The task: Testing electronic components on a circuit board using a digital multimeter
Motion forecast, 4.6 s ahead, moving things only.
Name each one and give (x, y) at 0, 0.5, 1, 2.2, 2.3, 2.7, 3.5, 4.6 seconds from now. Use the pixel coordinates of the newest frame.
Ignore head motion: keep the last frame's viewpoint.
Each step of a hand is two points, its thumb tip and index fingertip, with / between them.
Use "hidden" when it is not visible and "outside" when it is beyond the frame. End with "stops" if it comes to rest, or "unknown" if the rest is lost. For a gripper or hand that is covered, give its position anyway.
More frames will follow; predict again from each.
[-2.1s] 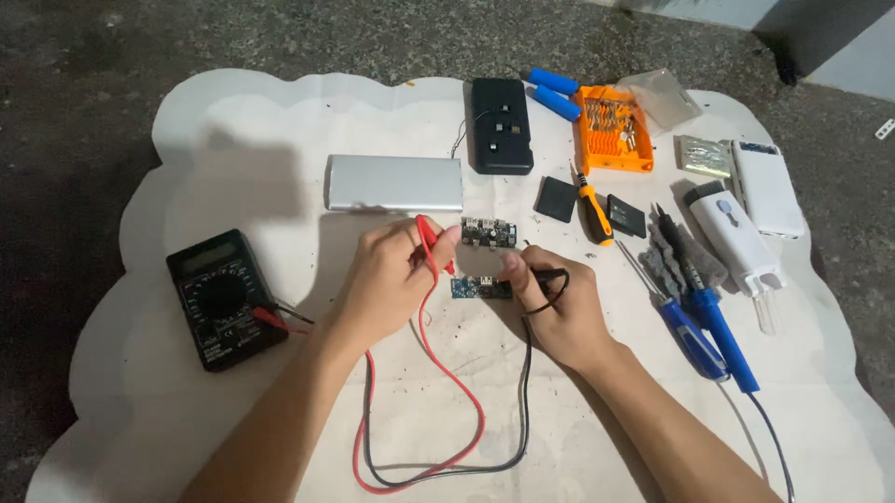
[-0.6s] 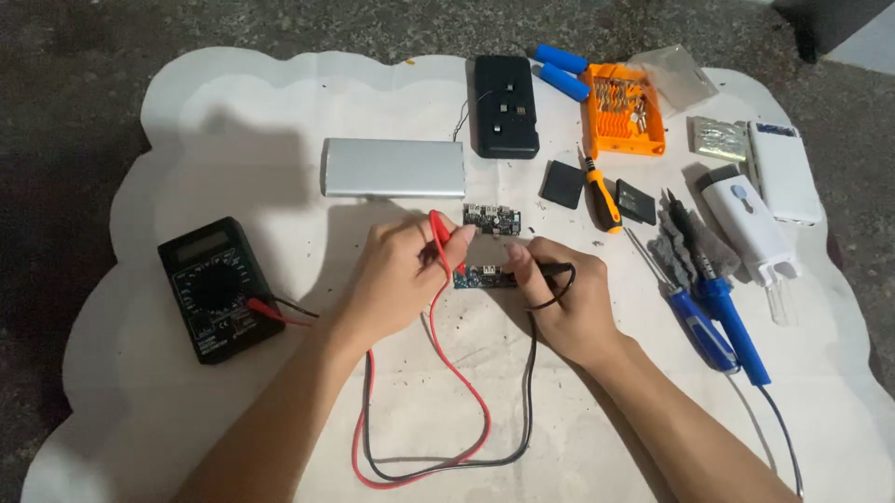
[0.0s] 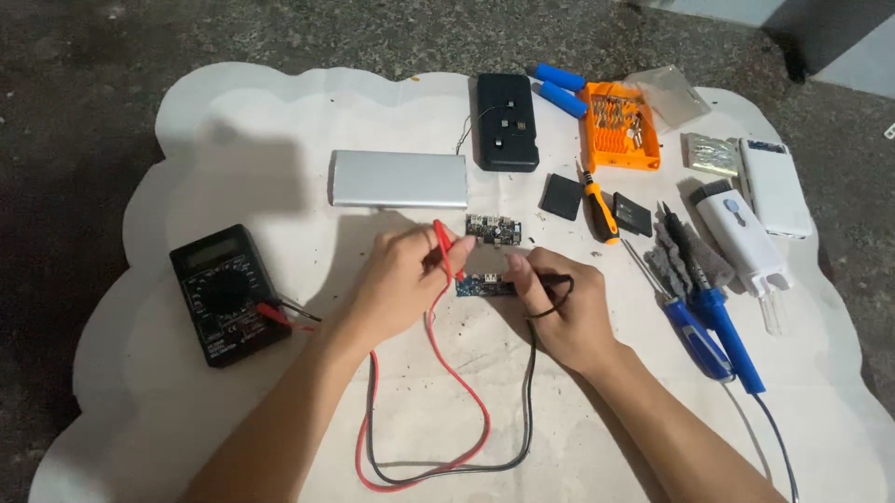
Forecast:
left hand: (471, 243)/(457, 263) (475, 242)/(460, 263) (473, 242)/(458, 262) (480, 246)/(474, 264) (482, 250)/(470, 262) (482, 246)/(471, 263) (484, 244)/(473, 258) (481, 241)/(474, 254)
right hand: (513, 258)/(516, 292) (514, 258)/(516, 290) (515, 253)/(520, 293) (514, 253)/(516, 289) (515, 252)/(516, 285) (515, 245)/(510, 272) (498, 255)/(499, 275) (499, 251)/(501, 270)

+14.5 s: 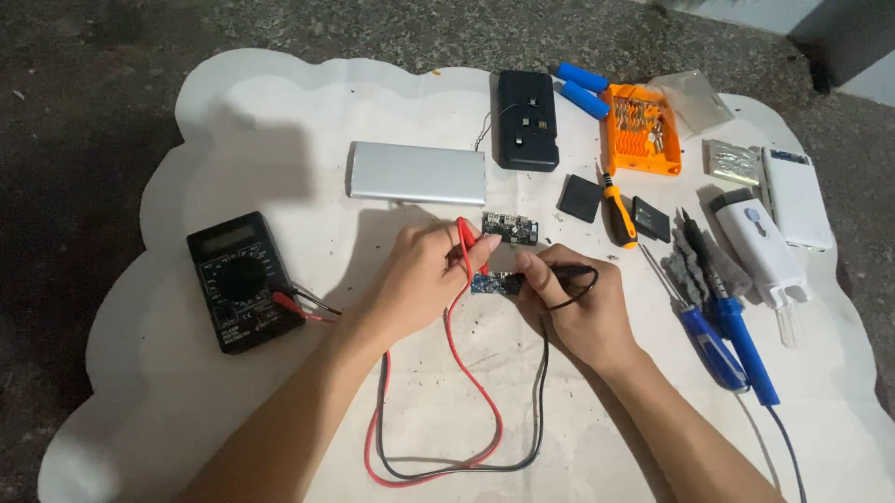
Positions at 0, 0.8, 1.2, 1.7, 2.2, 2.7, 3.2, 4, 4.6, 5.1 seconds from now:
black multimeter probe: (550, 274) (555, 261) (554, 264) (556, 264) (559, 265) (559, 265) (555, 268) (556, 266) (577, 255) (575, 257)
right hand: (521, 255)/(520, 287) (515, 253)/(514, 271) (515, 256)/(516, 276) (517, 260)/(518, 275) (521, 261)/(519, 274) (521, 259)/(517, 269) (514, 263)/(513, 270) (518, 261)/(515, 271) (557, 237)/(549, 255) (540, 240)/(535, 267)

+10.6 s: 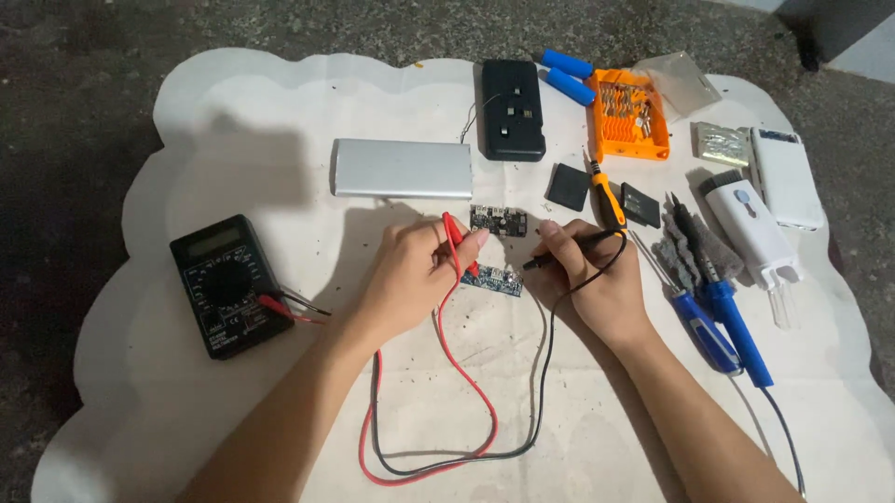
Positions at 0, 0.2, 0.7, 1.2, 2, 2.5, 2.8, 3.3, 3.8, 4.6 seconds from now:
right hand: (545, 227)/(537, 253) (547, 224)/(541, 255) (534, 236)/(534, 268) (529, 240)/(529, 269) (527, 236)/(529, 266) stops

